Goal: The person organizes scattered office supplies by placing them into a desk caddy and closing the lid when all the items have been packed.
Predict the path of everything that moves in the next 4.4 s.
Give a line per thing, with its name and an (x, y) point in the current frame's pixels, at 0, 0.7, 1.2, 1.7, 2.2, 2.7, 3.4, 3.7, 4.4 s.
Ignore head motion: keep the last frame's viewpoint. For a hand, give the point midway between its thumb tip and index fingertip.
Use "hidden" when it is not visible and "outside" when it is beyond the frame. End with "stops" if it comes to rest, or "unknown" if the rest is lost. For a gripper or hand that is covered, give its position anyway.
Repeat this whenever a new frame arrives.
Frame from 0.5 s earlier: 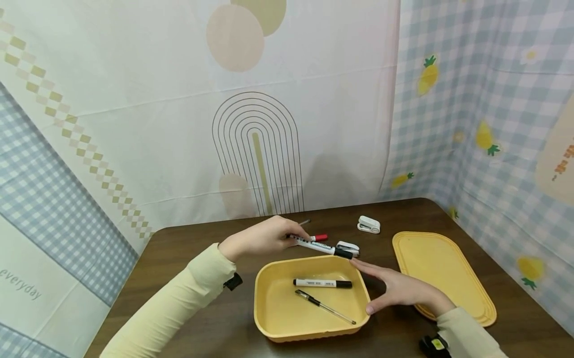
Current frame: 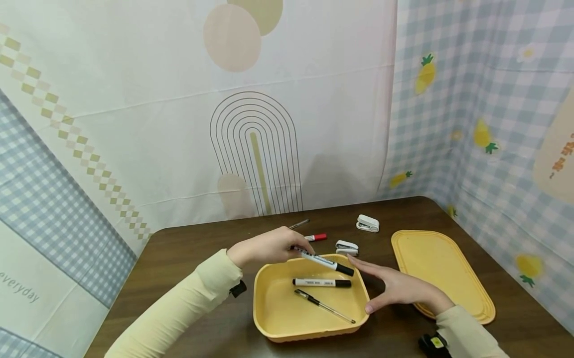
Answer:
white marker with black cap: (325, 263) (330, 277) (330, 285) (329, 291) (324, 290) stops
left hand: (311, 255) (316, 268) (318, 275) (317, 278) (317, 273) (317, 261) (306, 229) (300, 216) (285, 200)

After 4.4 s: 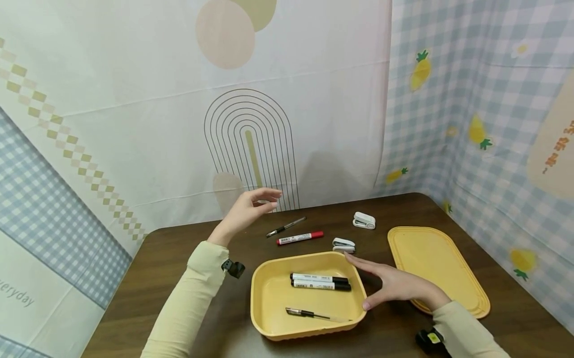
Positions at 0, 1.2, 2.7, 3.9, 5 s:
clear pen with black grip: (286, 227) (286, 227) (288, 227) (288, 229) (280, 196)
left hand: (281, 199) (279, 219) (279, 233) (276, 231) (265, 198)

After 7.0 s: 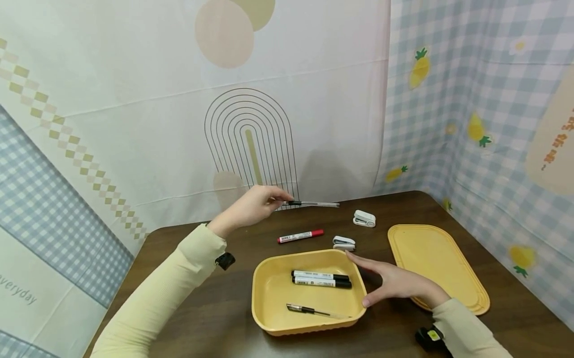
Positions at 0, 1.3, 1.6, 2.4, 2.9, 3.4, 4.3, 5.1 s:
clear pen with black grip: (310, 204) (318, 259) (320, 271) (322, 289) (321, 292) (320, 291) (311, 294) (311, 294)
left hand: (290, 202) (297, 250) (299, 260) (302, 275) (303, 276) (303, 274) (297, 253) (283, 208)

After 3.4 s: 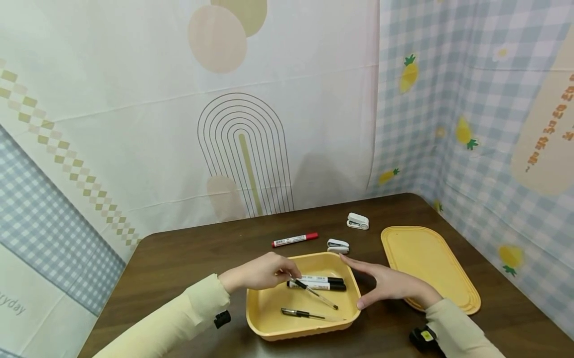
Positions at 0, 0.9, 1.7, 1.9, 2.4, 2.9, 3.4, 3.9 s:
left hand: (298, 277) (292, 256) (277, 211) (273, 206) (271, 202) (274, 215) (277, 227) (282, 237)

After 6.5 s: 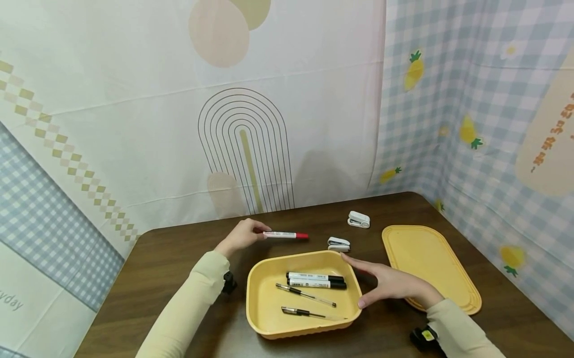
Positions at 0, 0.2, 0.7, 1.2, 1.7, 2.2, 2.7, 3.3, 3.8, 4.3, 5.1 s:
white marker with red cap: (284, 235) (281, 232) (277, 218) (282, 216) (287, 221) (295, 237) (308, 255) (319, 272) (322, 282) (322, 285) (316, 284)
left hand: (270, 234) (267, 229) (261, 217) (266, 212) (269, 216) (277, 228) (291, 243) (306, 257) (310, 264) (309, 269) (302, 269)

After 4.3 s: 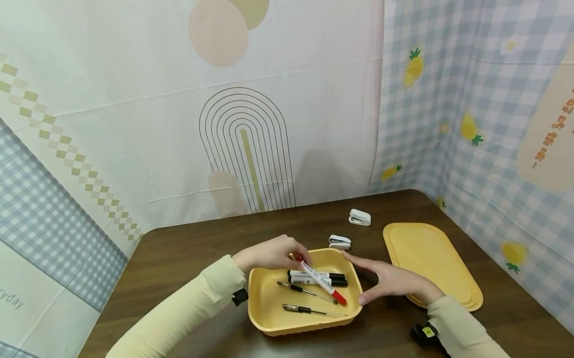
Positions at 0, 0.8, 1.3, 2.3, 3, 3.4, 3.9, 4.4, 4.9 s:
left hand: (309, 267) (303, 267) (303, 265) (302, 261) (294, 242) (280, 222) (255, 227) (254, 261) (259, 278)

